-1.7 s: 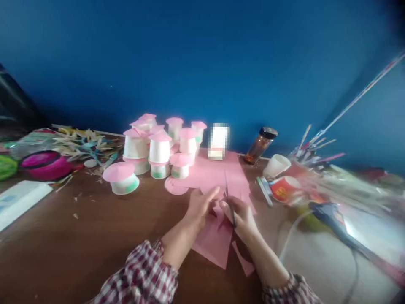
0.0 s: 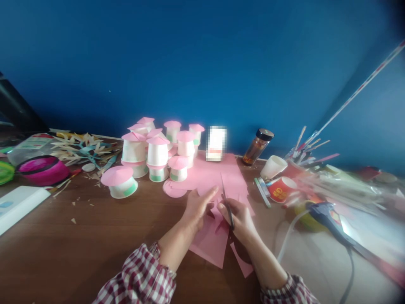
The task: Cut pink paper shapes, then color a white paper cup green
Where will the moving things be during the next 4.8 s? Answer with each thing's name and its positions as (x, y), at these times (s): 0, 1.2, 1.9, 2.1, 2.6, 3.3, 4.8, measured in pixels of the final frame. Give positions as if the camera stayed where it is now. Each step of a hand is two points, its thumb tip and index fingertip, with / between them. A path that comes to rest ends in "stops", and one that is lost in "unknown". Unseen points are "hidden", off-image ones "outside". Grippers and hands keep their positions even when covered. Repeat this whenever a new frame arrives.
left hand: (218, 186)/(211, 188) (222, 192)/(218, 197) (221, 192)/(216, 196) (221, 191)/(212, 196) (218, 189)/(209, 193) (222, 192)/(218, 196) (220, 192)/(216, 197)

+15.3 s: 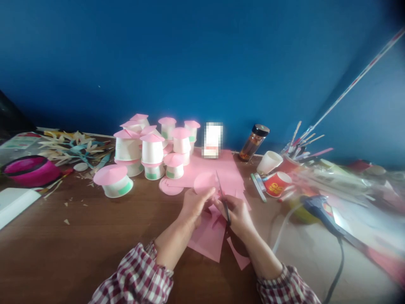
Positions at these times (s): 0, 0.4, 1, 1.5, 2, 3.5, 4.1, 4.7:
black-handled scissors: (223, 201) (224, 202) (224, 201) (226, 199) (226, 198) (225, 200) (226, 200) (255, 184)
pink paper circle: (205, 182) (205, 182) (205, 182) (205, 182) (210, 180) (165, 184) (171, 187) (171, 187)
left hand: (217, 187)/(212, 191) (216, 186)/(210, 191) (215, 186)/(209, 192) (213, 185)/(207, 188) (211, 183)/(205, 184) (172, 187)/(157, 176) (178, 211)/(168, 193) (206, 239)/(201, 205)
right hand: (215, 203)/(216, 207) (215, 203)/(216, 207) (216, 203)/(218, 209) (217, 198)/(222, 208) (220, 193)/(220, 195) (219, 197)/(218, 200) (219, 197)/(218, 199) (247, 185)/(244, 199)

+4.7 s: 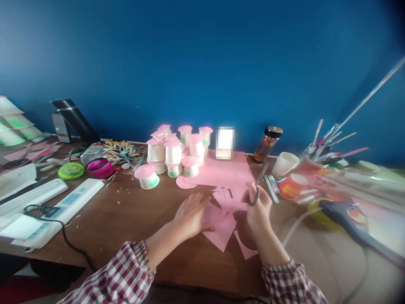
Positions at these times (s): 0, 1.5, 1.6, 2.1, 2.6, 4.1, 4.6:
black-handled scissors: (259, 183) (250, 185) (250, 185) (239, 191) (246, 186) (229, 196) (227, 195)
pink paper piece: (220, 225) (226, 187) (226, 187) (218, 180) (208, 173) (210, 177) (209, 177)
left hand: (214, 228)/(212, 200) (220, 179)/(220, 181) (220, 179)/(220, 176) (222, 184)/(218, 179) (209, 177)/(207, 176) (218, 181)/(214, 183) (216, 180)/(213, 182)
right hand: (252, 183)/(249, 196) (236, 187)/(240, 183) (238, 186)/(241, 184) (230, 191)/(234, 188) (239, 187)/(234, 184) (219, 199)/(222, 203) (219, 199)/(221, 204)

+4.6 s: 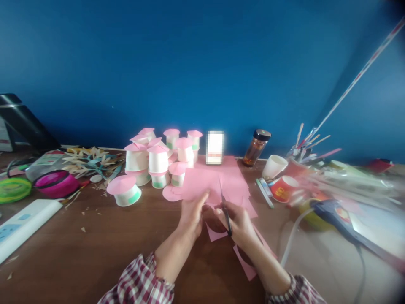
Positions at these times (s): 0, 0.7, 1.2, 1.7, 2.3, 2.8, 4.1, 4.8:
left hand: (210, 189)/(207, 191) (214, 191)/(211, 197) (215, 191)/(210, 194) (214, 190)/(210, 194) (216, 192)/(211, 191) (213, 191)/(211, 193) (217, 193)/(216, 194) (216, 190)/(212, 191)

